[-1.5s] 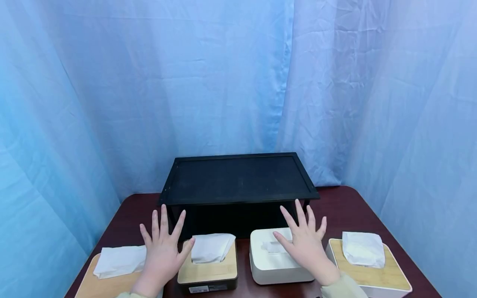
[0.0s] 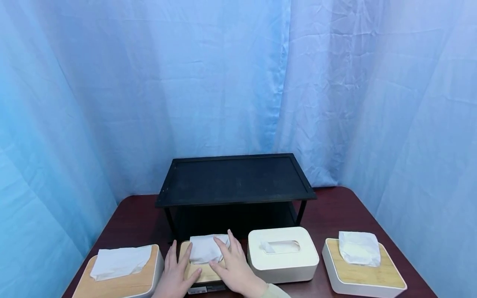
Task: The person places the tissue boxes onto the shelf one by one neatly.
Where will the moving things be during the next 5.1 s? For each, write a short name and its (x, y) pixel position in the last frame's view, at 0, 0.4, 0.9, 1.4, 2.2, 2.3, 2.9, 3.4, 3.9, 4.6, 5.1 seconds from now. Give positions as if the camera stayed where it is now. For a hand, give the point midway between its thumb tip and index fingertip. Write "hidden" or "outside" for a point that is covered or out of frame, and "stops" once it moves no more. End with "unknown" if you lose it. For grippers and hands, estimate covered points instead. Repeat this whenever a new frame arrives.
black tissue box with wooden lid: (206, 266) (206, 265) (207, 264) (207, 264) (206, 241) (207, 240) (208, 241) (207, 234) (206, 229) stops
left hand: (203, 254) (203, 261) (203, 266) (203, 267) (203, 245) (204, 244) (205, 242) (202, 237) (201, 232) (203, 252) (208, 255)
right hand: (218, 248) (216, 261) (219, 265) (220, 266) (221, 245) (221, 244) (224, 243) (225, 237) (227, 231) (220, 255) (217, 260)

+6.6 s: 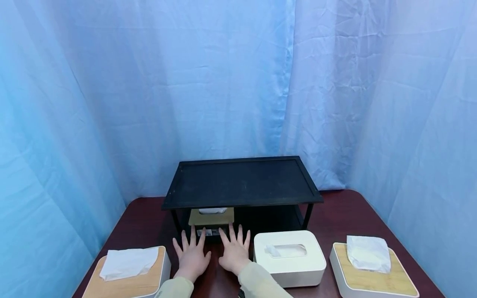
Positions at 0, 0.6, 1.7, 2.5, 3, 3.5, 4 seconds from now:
left hand: (213, 239) (215, 239) (247, 252) (272, 260) stops
right hand: (224, 241) (226, 240) (270, 247) (318, 241) (307, 256) stops

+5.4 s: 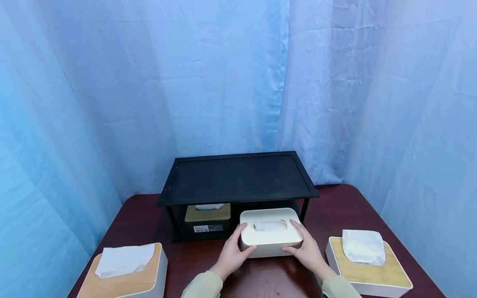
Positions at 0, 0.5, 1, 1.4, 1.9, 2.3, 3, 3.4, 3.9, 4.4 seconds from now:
all-white tissue box: (271, 233) (270, 225) (268, 221) (268, 220) (268, 220) (268, 219) (267, 214) stops
left hand: (255, 233) (254, 221) (252, 216) (252, 217) (253, 231) (259, 242) (260, 232) unknown
right hand: (289, 232) (290, 223) (289, 219) (288, 218) (290, 231) (285, 241) (280, 232) (279, 230) (280, 233) (279, 240)

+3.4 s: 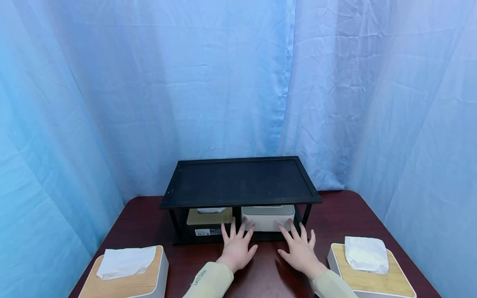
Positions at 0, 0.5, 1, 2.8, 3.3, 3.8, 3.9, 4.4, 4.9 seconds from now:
white tissue box with orange wooden lid: (124, 276) (124, 276) (124, 276) (125, 276) (140, 273) (155, 271) (159, 271) (182, 269) (202, 267)
right hand: (281, 235) (282, 238) (281, 245) (246, 234) (214, 254) (209, 261) (209, 263) (211, 269) (223, 265)

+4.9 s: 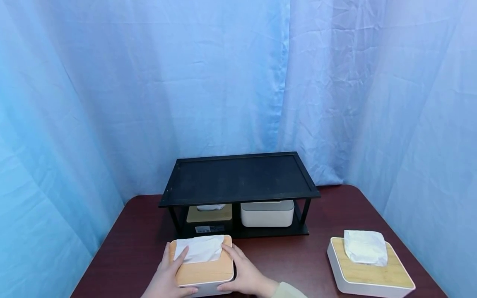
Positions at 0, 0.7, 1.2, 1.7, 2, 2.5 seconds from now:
white tissue box with orange wooden lid: (203, 264) (218, 263) (220, 263) (221, 256) (214, 239) (203, 210)
left hand: (198, 264) (208, 263) (209, 264) (210, 258) (200, 246) (186, 218)
right hand: (223, 262) (239, 260) (241, 260) (245, 254) (242, 239) (232, 211)

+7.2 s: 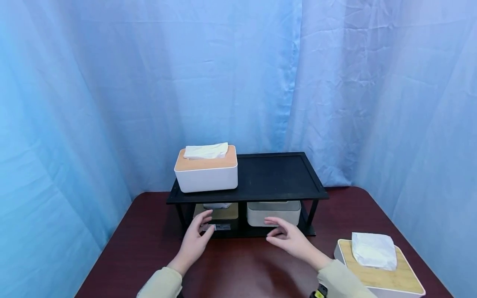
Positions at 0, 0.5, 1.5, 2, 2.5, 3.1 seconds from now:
white tissue box with yellow bamboo lid: (379, 269) (379, 269) (374, 268) (367, 268) (348, 264) (327, 260)
left hand: (218, 215) (240, 226) (262, 238) (266, 238) (271, 242) (284, 250)
right hand: (269, 226) (326, 227) (381, 259) (376, 260) (360, 259) (337, 255)

